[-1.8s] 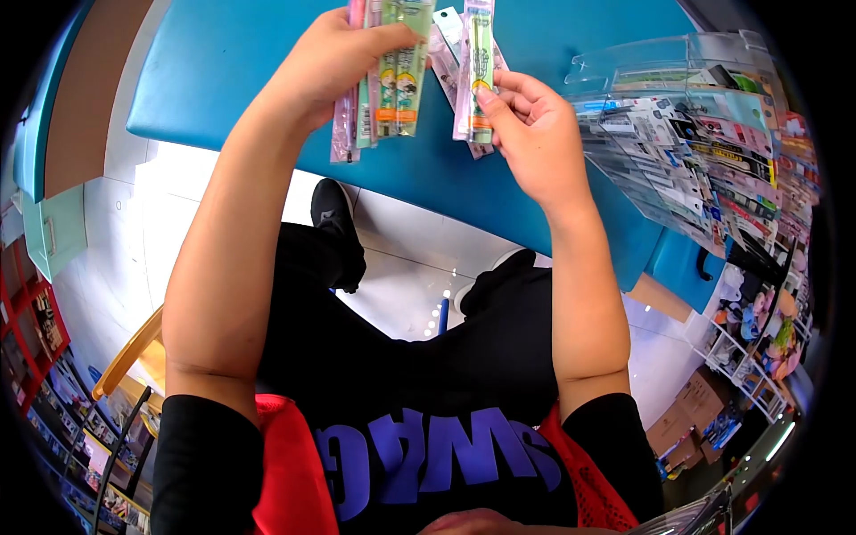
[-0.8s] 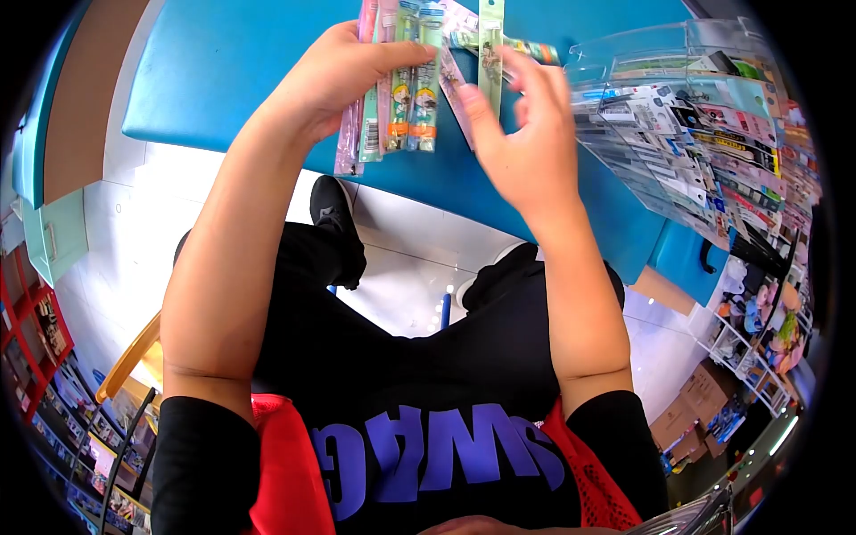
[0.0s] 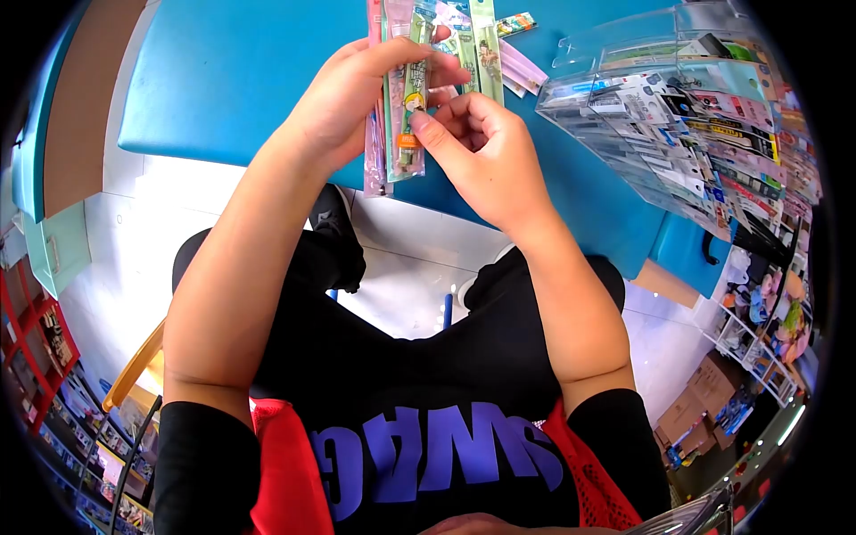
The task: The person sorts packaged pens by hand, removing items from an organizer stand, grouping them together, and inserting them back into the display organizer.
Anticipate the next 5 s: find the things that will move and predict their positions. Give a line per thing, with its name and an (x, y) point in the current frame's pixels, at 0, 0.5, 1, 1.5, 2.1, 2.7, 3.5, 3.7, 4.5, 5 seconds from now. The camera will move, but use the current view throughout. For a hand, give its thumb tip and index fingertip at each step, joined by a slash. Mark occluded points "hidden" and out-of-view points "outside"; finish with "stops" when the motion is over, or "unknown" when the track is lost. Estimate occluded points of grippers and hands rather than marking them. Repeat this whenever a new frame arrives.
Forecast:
bunch of packaged pens: (395, 96) (377, 93) (380, 102) (381, 104) (389, 97) (375, 97) (391, 109) (381, 104) (393, 94) (385, 92)
mint green barcode pen pack: (385, 114) (373, 104) (388, 112) (393, 104) (407, 94) (429, 98) (437, 135) (440, 145) stops
lilac pen pack: hidden (395, 84) (429, 75) (473, 55) (423, 89) stops
coral pink pen pack: hidden hidden hidden hidden (377, 77) (378, 83) (436, 69) (455, 56) (470, 59) (470, 59)
pink pen pack with blue heart: hidden hidden hidden hidden hidden hidden (379, 126) (370, 123) (414, 116) (495, 53)
left hand: (418, 46)/(442, 38) (413, 41)/(421, 41) (424, 49)/(424, 57) (429, 56)/(426, 66) (409, 51)/(427, 45) (398, 48)/(403, 53) (400, 46)/(421, 47) (400, 49)/(411, 44) (396, 41)/(421, 34) (404, 43)/(415, 43)
right hand: (416, 125)/(437, 135) (476, 92)/(477, 98) (435, 117)/(445, 111) (433, 113)/(444, 114) (409, 147)/(439, 126) (481, 103)/(473, 67) (436, 108)/(444, 114) (453, 94)/(492, 79) (440, 114)/(482, 97) (490, 83)/(499, 78)

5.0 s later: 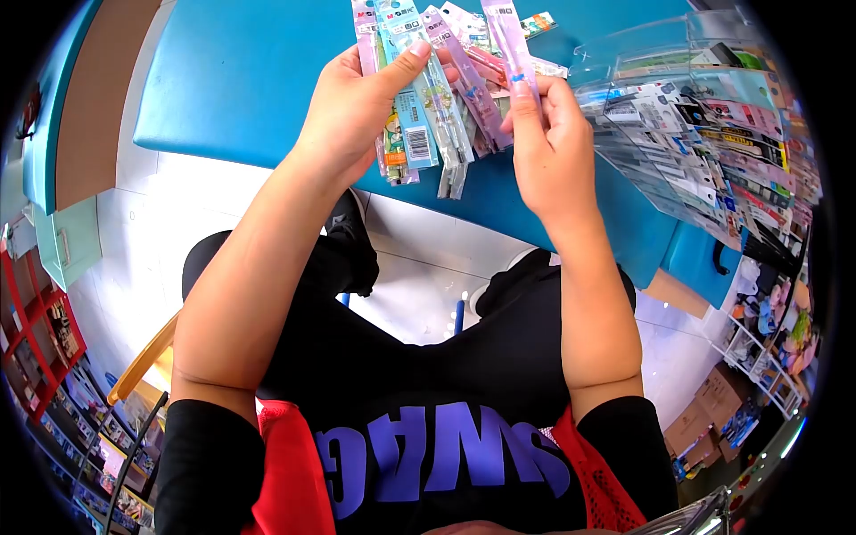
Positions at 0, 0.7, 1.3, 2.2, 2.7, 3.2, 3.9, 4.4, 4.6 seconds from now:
bunch of packaged pens: (405, 96) (399, 94) (398, 102) (425, 87) hidden hidden hidden (486, 87) (484, 81)
pink pen pack with white header: hidden hidden hidden hidden (365, 83) (359, 108) (361, 86) stops
pink pen pack with blue heart: hidden hidden hidden (436, 109) (496, 66) (528, 78) hidden hidden hidden
left hand: (425, 49)/(435, 49) (429, 51)/(436, 54) (397, 39)/(434, 41) (442, 59)/(447, 56) (405, 57)/(373, 22) (375, 105)/(341, 81) (355, 65)/(326, 36) (468, 118)/(463, 66) (484, 97)/(456, 58)
right hand: (509, 91)/(516, 86) (456, 123)/(496, 121) (471, 121)/(513, 133) (450, 144)/(468, 143) (518, 90)/(514, 98) (541, 79)/(525, 74) (498, 106)/(518, 72) (486, 113)/(510, 78) (482, 106)/(508, 74)

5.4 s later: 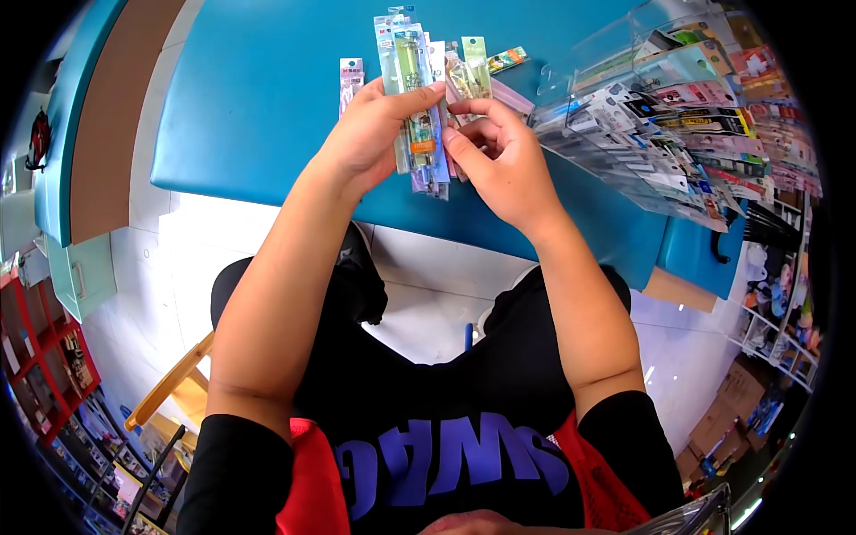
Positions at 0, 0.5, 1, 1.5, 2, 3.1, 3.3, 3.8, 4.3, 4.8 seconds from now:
bunch of packaged pens: (416, 104) (361, 100) (323, 86) (342, 108) (375, 124) (382, 108) (392, 117) (359, 107) (395, 88) (401, 83)
pink pen pack with white header: (350, 91) (350, 91) (350, 91) (350, 150) hidden hidden hidden hidden hidden hidden
green and orange cartoon pen pack: (504, 60) (504, 60) (504, 60) (504, 60) (504, 60) (504, 60) (504, 60) (504, 60) (451, 84) (468, 125)
light green pen pack: (477, 70) (477, 70) (458, 95) (450, 99) (453, 83) (448, 77) (430, 86) hidden hidden hidden
left hand: (438, 84)/(445, 72) (385, 70)/(402, 65) (357, 114)/(318, 115) (366, 114)/(354, 120) (389, 92)/(397, 92) (414, 97)/(418, 99) (408, 94)/(422, 94) (387, 81)/(398, 75) (417, 120)/(374, 111) (416, 115)/(370, 106)
right hand: (449, 137)/(451, 117) (481, 112)/(483, 90) (451, 130)/(477, 97) (440, 131)/(468, 107) (463, 107)/(457, 92) (452, 103)/(434, 92) (436, 114)/(433, 94) (447, 104)/(449, 58) (480, 95)/(478, 87) (453, 112)/(479, 84)

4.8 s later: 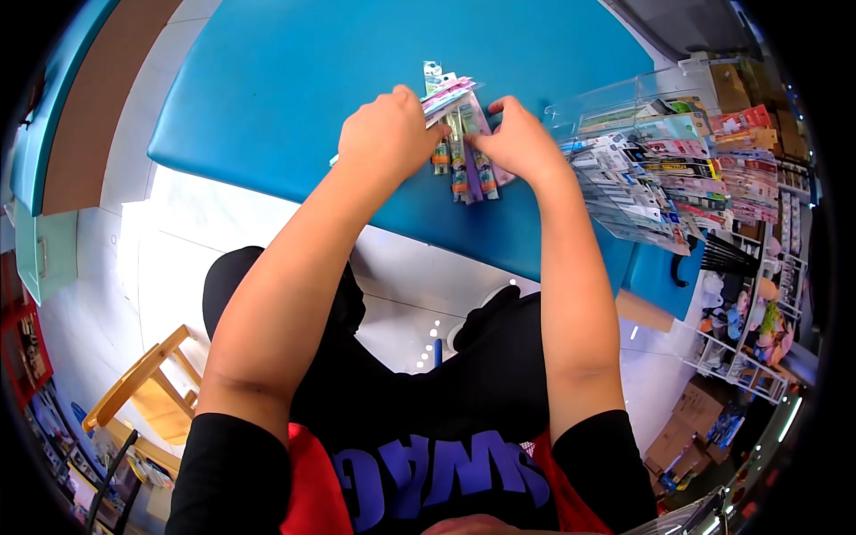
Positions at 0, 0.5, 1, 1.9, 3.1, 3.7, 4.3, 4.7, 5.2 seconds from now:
bunch of packaged pens: (435, 103) (437, 104) (449, 128) (546, 266) (604, 328) (656, 218) (660, 129) (631, 65) (642, 88)
pink pen pack: hidden hidden hidden hidden (622, 344) (680, 240) (748, 173) hidden (733, 84)
left hand: (444, 134)/(400, 118) (459, 138)/(432, 131) (477, 133)/(467, 130) (568, 258)/(566, 246) (615, 356)/(618, 315) (669, 259)/(672, 234) (679, 170)/(683, 148) (667, 99)/(652, 72) (676, 119)/(666, 91)
right hand: (471, 137)/(494, 115) (464, 133)/(463, 136) (539, 155)/(520, 144) (567, 272)/(565, 242) (644, 324)/(643, 292) (710, 213)/(698, 202) (759, 159)/(748, 148) unknown

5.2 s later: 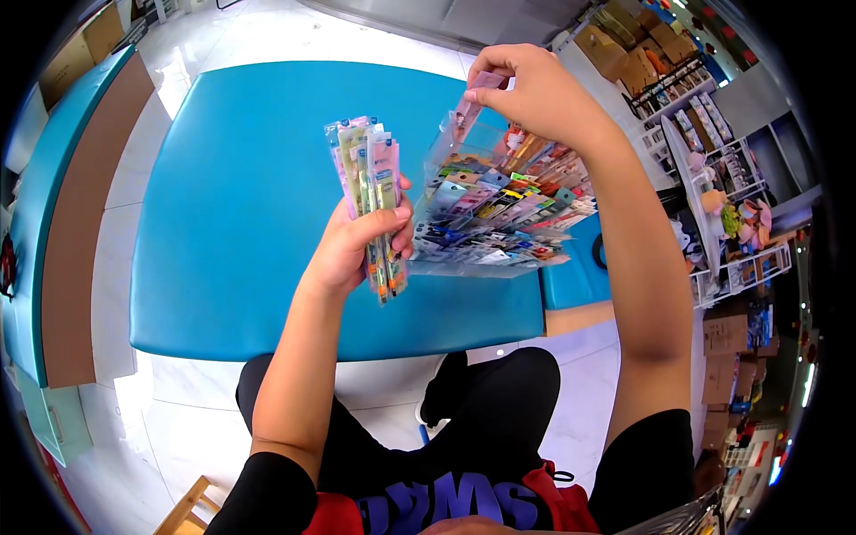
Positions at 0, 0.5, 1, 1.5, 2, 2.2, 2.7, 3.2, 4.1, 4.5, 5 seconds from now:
bunch of packaged pens: (372, 207) (391, 214) (404, 216) (397, 202) (369, 189) (349, 187) (361, 192) (377, 198) (400, 212) (356, 203) (379, 206)
green and orange cartoon pen pack: hidden (405, 221) (429, 223) (439, 210) (463, 160) (519, 81) (480, 130) (483, 128) (483, 128) hidden hidden
pink pen pack: hidden hidden hidden hidden (399, 188) (370, 184) (384, 190) (398, 197) (503, 189) (519, 100) (469, 118)
white translucent pen pack: hidden hidden hidden (410, 183) (369, 160) (341, 158) (355, 160) (371, 161) (416, 217) (368, 203) (396, 210)
left hand: (404, 212)/(406, 183) (422, 215)/(431, 193) (436, 215)/(440, 195) (445, 211)/(438, 185) (413, 188)/(403, 179) (378, 170)/(376, 175) (393, 176)/(390, 179) (410, 185)/(405, 183) (438, 226)/(432, 219) (388, 189)/(389, 168) (405, 198)/(412, 182)
right hand: (474, 94)/(480, 86) (481, 64)/(487, 24) (454, 147)/(464, 149) (467, 147)/(460, 140) (512, 112)/(508, 97) (565, 24)/(563, 14) (501, 105)/(505, 88) (488, 305)/(479, 277) (541, 149)/(533, 140) (544, 75)/(541, 68) (475, 103)/(484, 71)

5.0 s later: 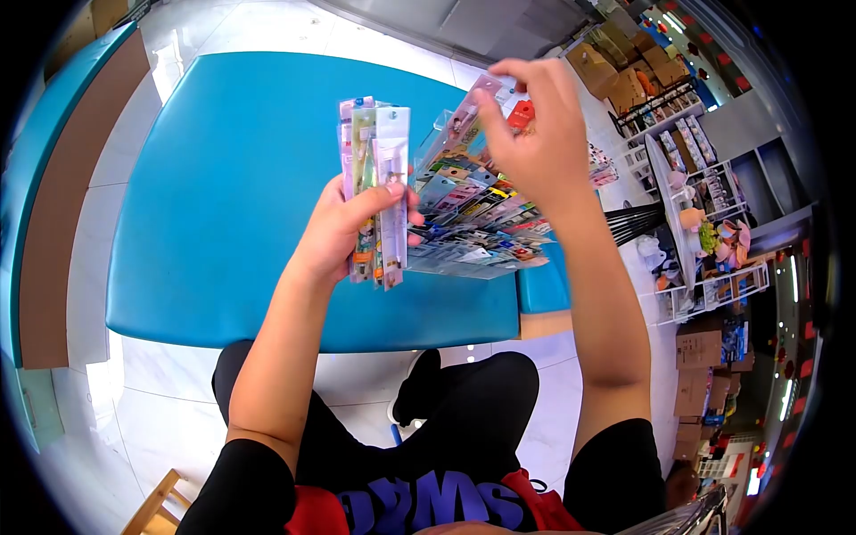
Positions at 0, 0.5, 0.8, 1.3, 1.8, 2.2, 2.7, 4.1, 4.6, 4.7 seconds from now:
bunch of packaged pens: (374, 191) (381, 194) (376, 189) (379, 191) (371, 188) (374, 194) (393, 199) (396, 200) (368, 187) (373, 190)
white translucent pen pack: (392, 194) (518, 112) (515, 103) (503, 119) (503, 119) (503, 119) (503, 119) (503, 119) hidden hidden
pink pen pack: hidden (402, 213) (398, 205) (403, 208) (538, 88) (474, 114) stops
green and orange cartoon pen pack: hidden hidden hidden hidden (380, 195) (383, 201) (416, 222) (440, 182) (514, 111) (489, 124)
left hand: (401, 184)/(407, 172) (414, 183)/(416, 177) (406, 176)/(406, 172) (415, 182)/(414, 177) (407, 175)/(405, 170) (398, 181)/(404, 165) (425, 192)/(433, 180) (433, 202)/(433, 187) (390, 165)/(395, 162) (392, 169)/(401, 163)
right hand: (475, 101)/(486, 72) (552, 80)/(546, 72) (552, 74)/(552, 63) (484, 122)/(499, 93) (580, 68)/(577, 60) (494, 100)/(499, 89) (433, 179)/(440, 170) (447, 167)/(446, 154) (551, 88)/(552, 74) (512, 108)/(520, 81)

